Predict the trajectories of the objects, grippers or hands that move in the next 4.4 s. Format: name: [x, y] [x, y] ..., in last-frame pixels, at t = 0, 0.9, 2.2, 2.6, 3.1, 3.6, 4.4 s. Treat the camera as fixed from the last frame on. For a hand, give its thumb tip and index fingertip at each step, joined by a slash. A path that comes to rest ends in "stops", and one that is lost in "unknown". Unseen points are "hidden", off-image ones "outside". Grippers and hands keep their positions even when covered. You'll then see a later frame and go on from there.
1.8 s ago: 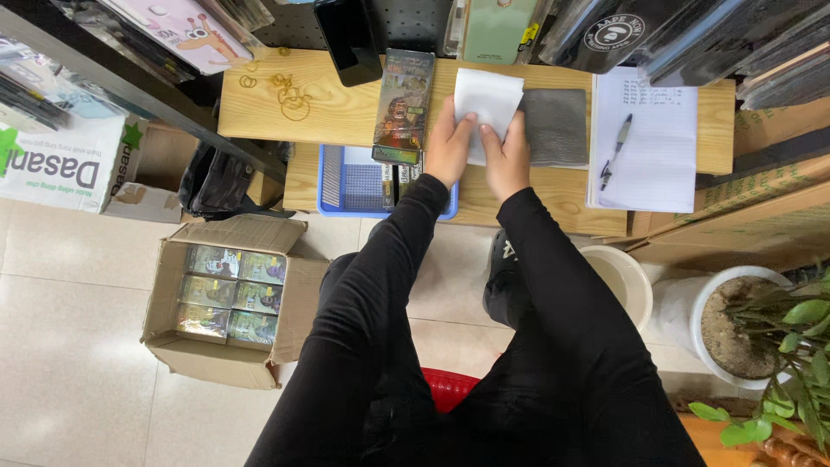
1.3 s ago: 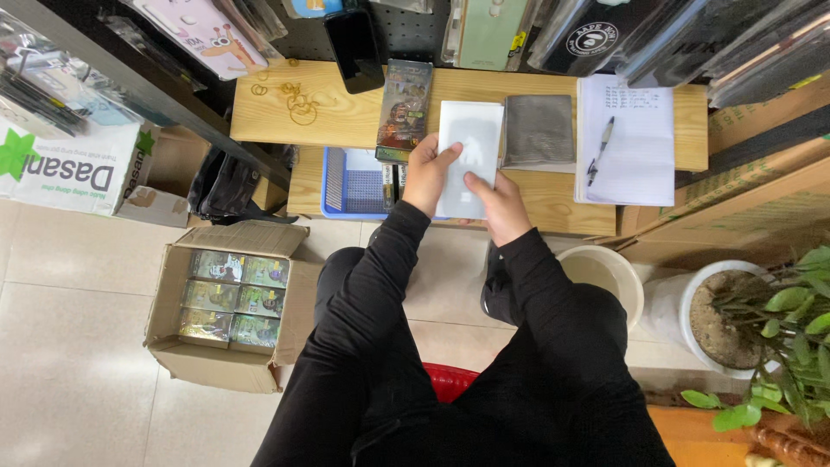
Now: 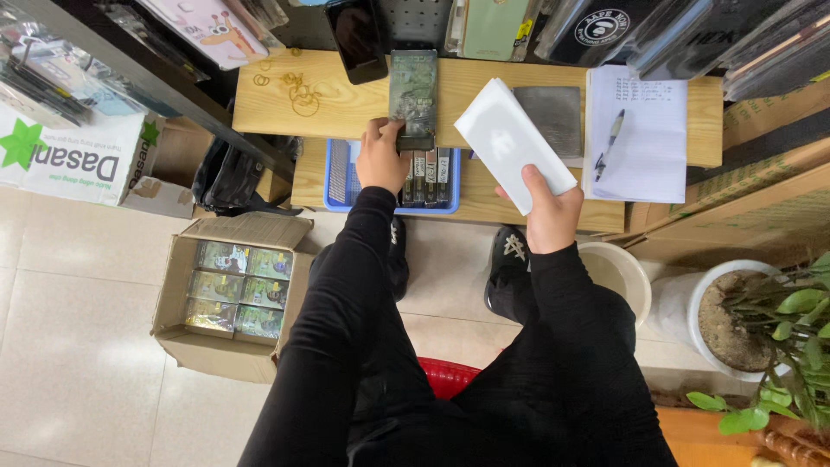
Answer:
stack of white sleeves: [515, 144] [495, 168] [489, 177] [480, 180] [484, 190] [510, 188] hidden
shiny dark green product box: [412, 97] [434, 129] [436, 128] [424, 127] [441, 137] [451, 135] [456, 146]
left hand: [404, 160]/[401, 130] [428, 141]/[427, 141] [433, 152]/[442, 152] [435, 151]/[439, 155] [443, 171]/[469, 153] [481, 189]/[497, 151] [470, 156]/[472, 149]
right hand: [524, 171]/[529, 163] [510, 190]/[513, 173] [522, 198]/[502, 181] [510, 199]/[489, 182] [504, 195]/[485, 181] [503, 180]/[507, 172] [516, 175]/[526, 172]

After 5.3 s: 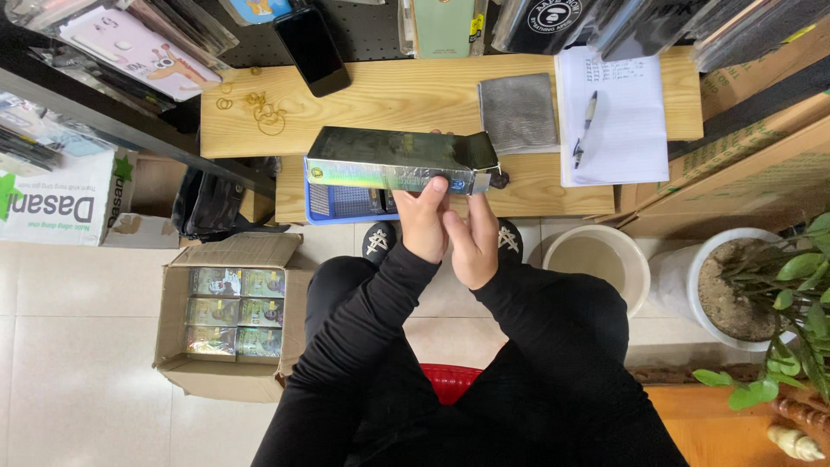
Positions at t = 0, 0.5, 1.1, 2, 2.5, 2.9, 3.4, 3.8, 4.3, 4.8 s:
shiny dark green product box: [401, 161] [423, 157] [416, 141] [412, 137] [407, 133] [414, 132] [405, 141] [423, 152] [417, 154] [413, 155]
left hand: [451, 181]/[417, 151] [419, 165]/[452, 161] [482, 164]/[415, 136] [443, 145]/[426, 152] [452, 155]/[394, 142] [481, 169]/[389, 134] [423, 150]/[427, 160] [407, 159]/[432, 180] [416, 153]/[440, 175] [413, 152]/[440, 172]
right hand: [454, 220]/[466, 185] [467, 189]/[467, 189] [478, 192]/[457, 182] [472, 171]/[471, 169] [462, 175]/[453, 172] [463, 197]/[461, 174] [458, 185]/[459, 154] [451, 189]/[454, 168] [457, 180]/[459, 170] [448, 184]/[457, 158]

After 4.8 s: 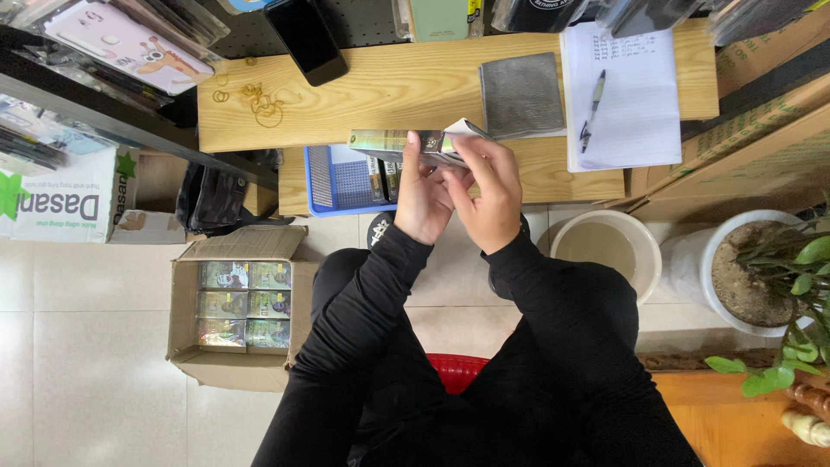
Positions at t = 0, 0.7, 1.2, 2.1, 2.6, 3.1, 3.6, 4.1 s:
shiny dark green product box: [412, 144] [412, 145] [439, 146] [450, 141] [448, 141] [430, 143] [406, 135] [424, 130]
left hand: [412, 140]/[442, 160] [411, 148]/[444, 156] [406, 139]/[466, 159] [405, 131]/[474, 160] [405, 132]/[479, 157] [406, 134]/[469, 160] [439, 134]/[419, 146] [418, 125]/[421, 116]
right hand: [449, 173]/[457, 145] [464, 165]/[475, 142] [492, 151]/[494, 139] [477, 176]/[471, 174] [471, 179]/[469, 182] [475, 175]/[479, 164] [441, 176]/[458, 144] [488, 158]/[483, 135]

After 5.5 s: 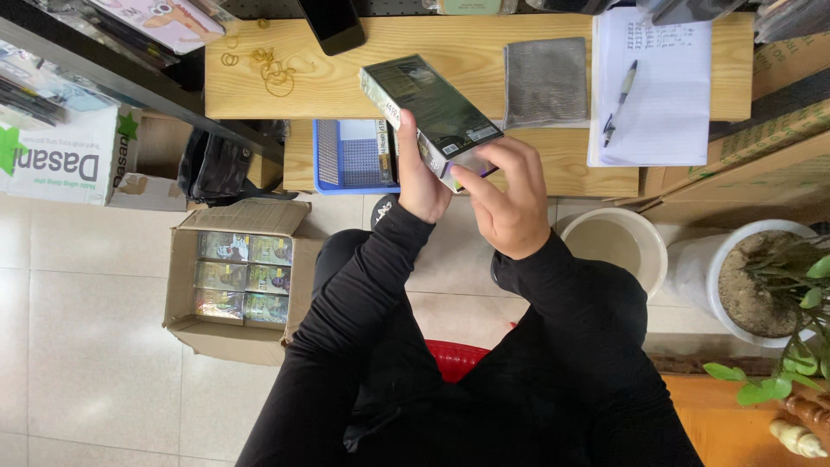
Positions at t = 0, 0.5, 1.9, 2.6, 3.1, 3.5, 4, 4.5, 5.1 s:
shiny dark green product box: [429, 113] [435, 115] [403, 98] [409, 122] [403, 133] [423, 139] [456, 139] [499, 155] [432, 81]
folded gray cloth: [545, 82] [545, 82] [546, 82] [498, 173] [501, 179] [514, 167] [529, 147] [553, 111] [524, 154]
left hand: [405, 112]/[438, 99] [410, 118]/[447, 107] [372, 106]/[436, 97] [449, 157]/[422, 129] [459, 179]/[444, 152] [462, 185]/[486, 176] [510, 202]/[496, 156] [474, 194]/[492, 113] [432, 139]/[392, 70]
right hand: [479, 180]/[447, 171] [482, 176]/[472, 170] [553, 95]/[547, 121] [491, 191]/[506, 157] [535, 186]/[506, 152] [551, 169]/[516, 141] [569, 142]/[523, 124] [566, 177]/[548, 113] [573, 151]/[552, 138]

